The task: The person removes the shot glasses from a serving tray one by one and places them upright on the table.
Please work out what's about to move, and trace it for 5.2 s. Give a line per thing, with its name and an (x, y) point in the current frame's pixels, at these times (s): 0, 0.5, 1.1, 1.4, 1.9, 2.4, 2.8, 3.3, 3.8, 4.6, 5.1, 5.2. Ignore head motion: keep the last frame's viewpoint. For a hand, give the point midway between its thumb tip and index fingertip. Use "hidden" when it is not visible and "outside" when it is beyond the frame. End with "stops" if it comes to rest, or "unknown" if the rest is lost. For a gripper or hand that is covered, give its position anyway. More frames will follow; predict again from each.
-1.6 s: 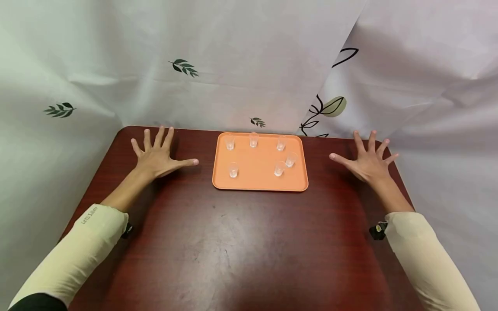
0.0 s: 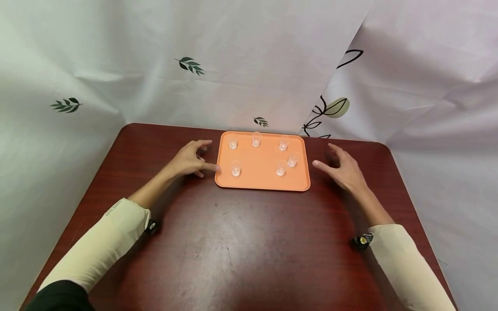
clear shot glass: (293, 161) (293, 161) (293, 161) (293, 161) (294, 159) (299, 156) (307, 151) (316, 145) (319, 142) stops
left hand: (211, 154) (218, 157) (221, 160) stops
right hand: (321, 152) (309, 156) (297, 157) (293, 159) (288, 159) (293, 156) (303, 148) (312, 142) (316, 138) (317, 135) (319, 138) (320, 139)

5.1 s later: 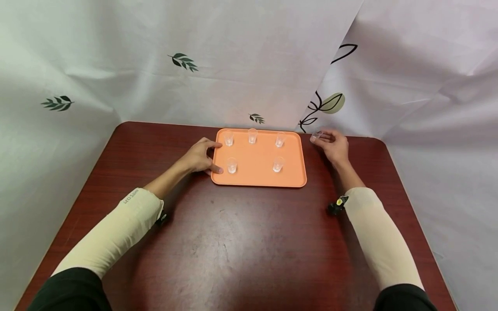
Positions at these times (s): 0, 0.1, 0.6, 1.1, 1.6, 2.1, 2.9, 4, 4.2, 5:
clear shot glass: (278, 165) (278, 165) (278, 165) (278, 165) (278, 165) (278, 165) (279, 165) (295, 163) (300, 160) (326, 146)
right hand: (315, 134) (316, 135) (318, 140) (313, 145) (301, 150) (285, 164) (273, 165) (290, 162) (296, 158) (324, 143)

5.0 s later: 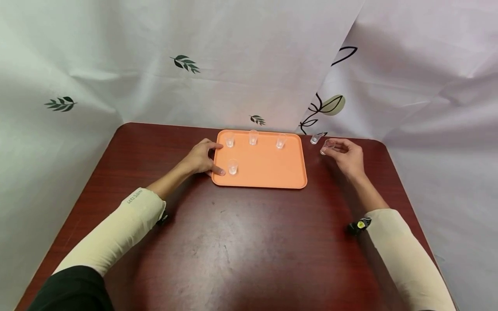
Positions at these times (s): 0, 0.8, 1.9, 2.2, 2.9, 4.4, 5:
right hand: (324, 144) (329, 138) (332, 138) (334, 140) (327, 145) (287, 142) (279, 139)

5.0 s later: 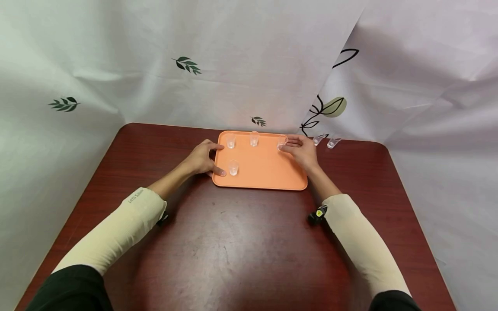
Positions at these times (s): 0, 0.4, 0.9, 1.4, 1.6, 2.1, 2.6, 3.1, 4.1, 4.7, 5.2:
clear shot glass: (282, 143) (281, 144) (282, 145) (284, 151) (286, 153) (292, 156) (301, 159) (312, 157) (332, 154) (340, 150) (344, 147)
right hand: (280, 141) (279, 141) (278, 143) (281, 147) (283, 149) (291, 153) (301, 154) (312, 154) (334, 150) (341, 147) (346, 144)

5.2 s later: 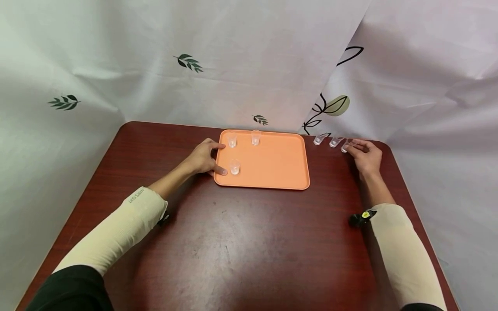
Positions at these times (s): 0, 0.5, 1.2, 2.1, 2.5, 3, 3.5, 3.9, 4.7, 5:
right hand: (348, 143) (352, 141) (355, 147) (329, 149) (312, 146) (293, 143) (272, 142) (264, 142) (251, 135) (251, 136)

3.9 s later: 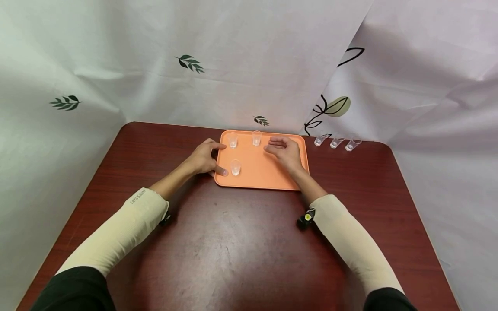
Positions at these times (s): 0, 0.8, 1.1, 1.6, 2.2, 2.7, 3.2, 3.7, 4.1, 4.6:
clear shot glass: (257, 138) (257, 138) (258, 139) (261, 144) (267, 151) (274, 156) (290, 161) (308, 158) (322, 159) (345, 157)
right hand: (264, 143) (252, 136) (252, 137) (256, 141) (262, 146) (270, 152) (287, 157) (305, 155) (320, 155) (344, 153)

